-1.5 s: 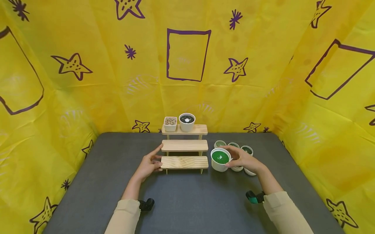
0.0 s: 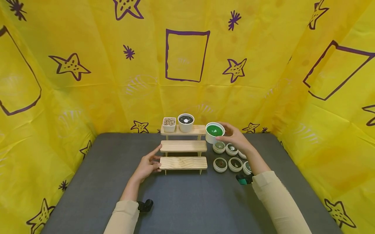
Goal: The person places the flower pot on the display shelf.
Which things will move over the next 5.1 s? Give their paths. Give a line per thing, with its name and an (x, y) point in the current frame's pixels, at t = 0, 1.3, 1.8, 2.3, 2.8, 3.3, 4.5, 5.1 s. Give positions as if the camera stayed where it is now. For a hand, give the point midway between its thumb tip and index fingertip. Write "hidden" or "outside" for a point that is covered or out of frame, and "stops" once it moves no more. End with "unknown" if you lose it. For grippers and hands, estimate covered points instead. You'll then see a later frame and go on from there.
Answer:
white tapered pot with bright green filling: (214, 133) (206, 124) (204, 125) stops
right hand: (214, 131) (207, 121) (204, 122) (202, 121) (203, 121) (202, 121) (203, 122) (213, 126)

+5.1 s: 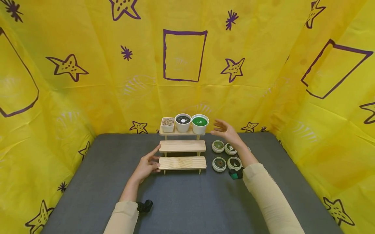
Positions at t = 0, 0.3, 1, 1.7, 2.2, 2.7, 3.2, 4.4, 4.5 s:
right hand: (211, 125) (219, 129) (238, 139) (250, 152) (253, 160) (252, 165) (251, 167) stops

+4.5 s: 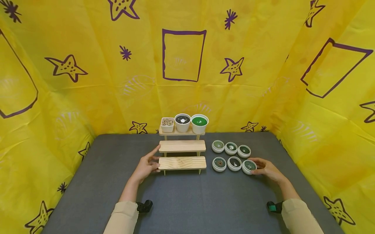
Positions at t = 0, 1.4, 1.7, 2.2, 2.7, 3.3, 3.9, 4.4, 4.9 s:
small round white pot with teal filling: (250, 167) (253, 161) (252, 160) (248, 155) (239, 151) (225, 149) (213, 147) (203, 148) (193, 148)
right hand: (249, 167) (253, 161) (252, 160) (248, 155) (238, 151) (224, 148) (212, 147) (201, 149) (191, 148)

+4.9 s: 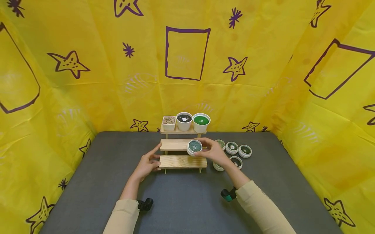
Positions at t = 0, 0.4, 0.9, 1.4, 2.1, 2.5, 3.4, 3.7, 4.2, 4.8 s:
small round white pot with teal filling: (195, 148) (188, 145) (177, 143) (172, 142) (170, 141) stops
right hand: (192, 148) (186, 145) (175, 143) (169, 142) (167, 140) (166, 139) (165, 139) (166, 139) (173, 139) (183, 141)

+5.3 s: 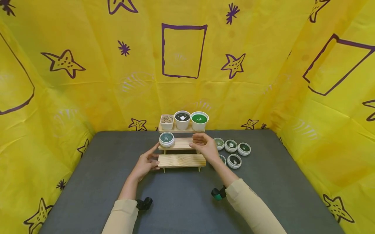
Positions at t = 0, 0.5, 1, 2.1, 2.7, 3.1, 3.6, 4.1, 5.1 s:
right hand: (189, 141) (197, 140) (209, 140) (232, 150) (237, 155) (236, 157) (235, 160) stops

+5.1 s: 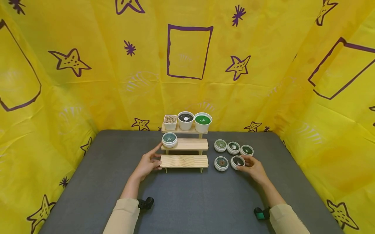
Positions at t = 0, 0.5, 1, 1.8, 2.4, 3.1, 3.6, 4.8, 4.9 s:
small round white pot with dark filling: (238, 162) (239, 159) (238, 155) (227, 151) (219, 147) (208, 146) (202, 145) (189, 140) (189, 140)
right hand: (237, 162) (238, 159) (237, 156) (227, 151) (218, 146) (207, 147) (200, 145) (188, 140) (187, 141)

